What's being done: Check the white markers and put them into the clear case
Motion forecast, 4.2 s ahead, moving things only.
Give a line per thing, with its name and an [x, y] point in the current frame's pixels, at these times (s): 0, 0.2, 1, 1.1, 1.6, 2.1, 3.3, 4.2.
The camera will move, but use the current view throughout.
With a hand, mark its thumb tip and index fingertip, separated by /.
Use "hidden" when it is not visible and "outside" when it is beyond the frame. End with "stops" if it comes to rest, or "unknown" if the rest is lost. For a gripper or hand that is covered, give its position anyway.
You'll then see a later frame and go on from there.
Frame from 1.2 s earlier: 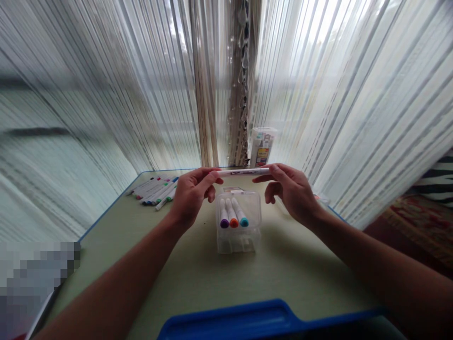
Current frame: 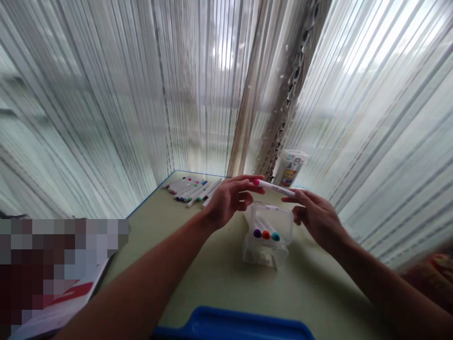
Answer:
left hand: [251, 182]/[263, 179] [251, 182]/[263, 179] [250, 189]/[248, 187] [251, 189]/[248, 187] [251, 186]/[246, 184] [257, 191]/[254, 180] [252, 186]/[248, 183] [251, 184]/[247, 184]
right hand: [295, 191]/[289, 193] [294, 191]/[288, 193] [303, 200]/[295, 188] [304, 199]/[297, 187] [297, 197]/[292, 191] [286, 199]/[282, 195] [290, 198]/[289, 192] [292, 195]/[289, 194]

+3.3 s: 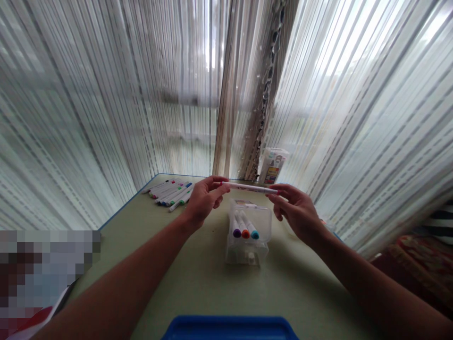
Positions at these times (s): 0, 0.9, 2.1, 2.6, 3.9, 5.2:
right hand: [270, 196]/[269, 190] [272, 192]/[270, 192] [270, 195]/[268, 192] [272, 193]/[269, 196] [271, 202]/[264, 199] [272, 203]/[263, 198]

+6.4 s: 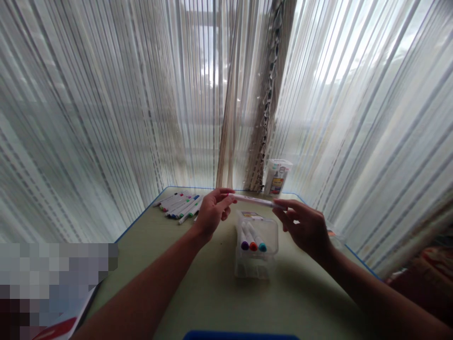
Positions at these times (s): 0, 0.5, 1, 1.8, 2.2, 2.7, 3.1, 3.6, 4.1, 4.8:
white marker with pink cap: [253, 199] [254, 199] [258, 199] [273, 194] [272, 194] [291, 194] [314, 233] [274, 240] [261, 235] [259, 233]
left hand: [236, 197]/[235, 194] [238, 199]/[236, 195] [241, 195]/[238, 205] stops
right hand: [275, 212]/[273, 206] [277, 211]/[274, 204] [284, 201]/[279, 201] [293, 188]/[290, 196] [293, 189]/[288, 196] [339, 190]/[329, 184] [356, 229]/[359, 216] [319, 291]/[288, 258] [279, 260]/[271, 252] [277, 253]/[268, 247]

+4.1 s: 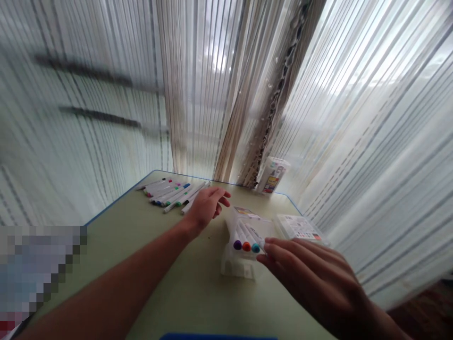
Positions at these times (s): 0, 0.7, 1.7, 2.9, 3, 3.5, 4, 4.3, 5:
white marker with grey cap: [193, 201] [193, 201] [193, 201] [193, 201] [193, 201] [193, 201] [203, 192] [207, 196] [224, 184]
left hand: [224, 190]/[230, 198] [225, 194]/[230, 200] [229, 199]/[229, 202] [232, 202]/[235, 208] [232, 202]/[235, 208] [222, 197]/[224, 196] [197, 202]/[198, 197] [203, 206]/[201, 202] [221, 187]/[223, 187]
right hand: [274, 267]/[266, 258] [273, 260]/[262, 251] [287, 232]/[282, 229] [254, 266]/[255, 207] [255, 272]/[257, 207] [281, 215]/[266, 198] [277, 213]/[263, 200] stops

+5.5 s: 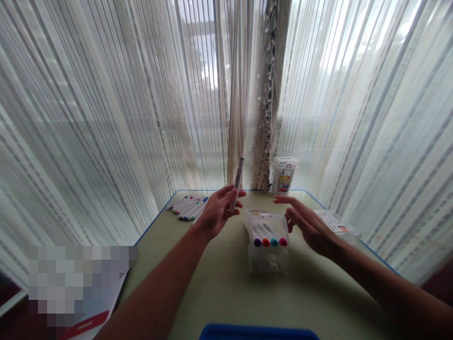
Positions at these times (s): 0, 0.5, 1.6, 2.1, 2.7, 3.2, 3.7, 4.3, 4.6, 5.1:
white marker with grey cap: [237, 185] [270, 201] [269, 193] stops
left hand: [239, 190]/[238, 188] [261, 206]/[260, 203] [239, 188]/[241, 189] [240, 189]/[239, 199] [243, 191]/[241, 201] [242, 189]/[242, 202] stops
right hand: [287, 208]/[275, 202] [296, 209]/[291, 190] [300, 196]/[295, 196] [299, 197]/[293, 196] [300, 196]/[296, 197] stops

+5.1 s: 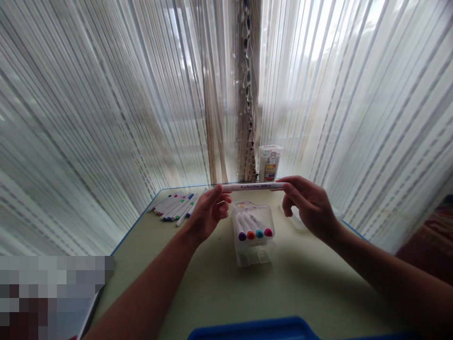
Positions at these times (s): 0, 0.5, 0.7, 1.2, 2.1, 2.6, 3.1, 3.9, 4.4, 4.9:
left hand: [223, 185]/[227, 195] [223, 186]/[225, 196] [225, 187]/[224, 193] [222, 191]/[223, 186] [225, 193]/[226, 189] stops
right hand: [283, 185]/[280, 186] [282, 185]/[278, 185] [281, 185]/[277, 185] [275, 191]/[272, 191] stops

